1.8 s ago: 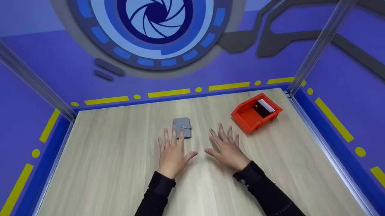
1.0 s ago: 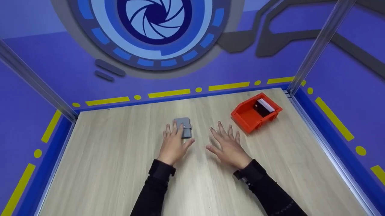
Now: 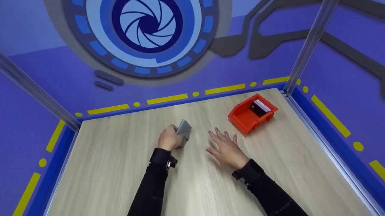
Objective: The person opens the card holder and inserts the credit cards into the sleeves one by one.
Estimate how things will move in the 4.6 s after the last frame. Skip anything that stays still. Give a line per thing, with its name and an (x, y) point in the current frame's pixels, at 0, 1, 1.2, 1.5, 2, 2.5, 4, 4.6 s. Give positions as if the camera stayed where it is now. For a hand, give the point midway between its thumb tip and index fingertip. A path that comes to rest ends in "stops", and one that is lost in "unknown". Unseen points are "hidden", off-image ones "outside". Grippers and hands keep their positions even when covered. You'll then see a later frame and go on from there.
gray card holder: (183, 133) (194, 138) (197, 140) (197, 143) (197, 141) stops
left hand: (182, 134) (194, 142) (197, 144) (198, 147) (198, 147) (195, 143) stops
right hand: (210, 142) (207, 147) (204, 146) (205, 148) (205, 148) (204, 145) (204, 142) (206, 142)

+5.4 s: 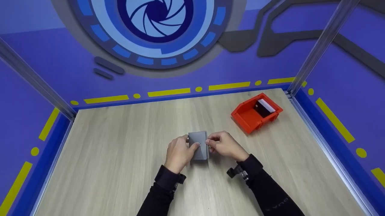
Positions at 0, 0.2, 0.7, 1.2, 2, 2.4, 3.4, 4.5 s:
left hand: (196, 142) (200, 143) (199, 147) (185, 150) (181, 153) stops
right hand: (208, 145) (208, 145) (210, 145) (215, 146) (218, 145) (210, 139) (209, 144) (210, 143)

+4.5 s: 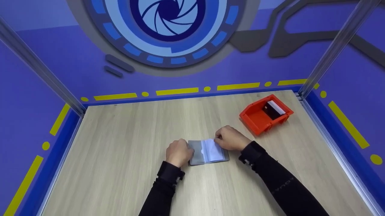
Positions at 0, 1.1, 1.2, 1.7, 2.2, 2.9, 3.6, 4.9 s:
black credit card: (271, 110) (271, 110) (271, 110) (271, 110) (270, 109) (269, 106) (259, 98) (208, 144)
right hand: (218, 143) (201, 146) (201, 146) (209, 137) (259, 110) (276, 111) (265, 105) (215, 148)

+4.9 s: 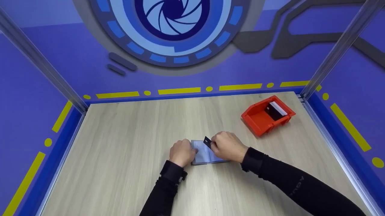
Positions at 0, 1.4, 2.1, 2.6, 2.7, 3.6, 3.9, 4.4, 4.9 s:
black credit card: (209, 143) (209, 149) (204, 150) (202, 151) stops
right hand: (217, 148) (215, 152) (214, 151) (211, 154) (211, 154) (220, 145) stops

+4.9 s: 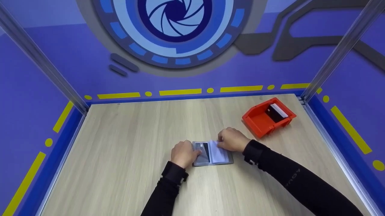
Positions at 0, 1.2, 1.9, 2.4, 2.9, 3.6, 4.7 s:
black credit card: (274, 114) (274, 114) (274, 114) (274, 114) (274, 114) hidden (273, 99)
right hand: (220, 146) (206, 146) (204, 144) (212, 144) (242, 119) (275, 111) (276, 108)

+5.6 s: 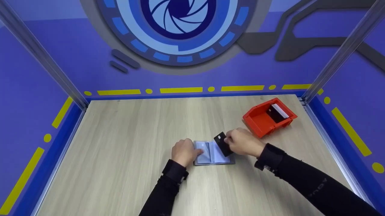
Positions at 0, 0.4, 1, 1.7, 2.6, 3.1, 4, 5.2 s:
black credit card: (223, 144) (219, 150) (214, 150) (212, 150) (208, 151) (204, 151) stops
right hand: (229, 144) (224, 150) (221, 150) (217, 150) (215, 152) (215, 153) (216, 151) (255, 109)

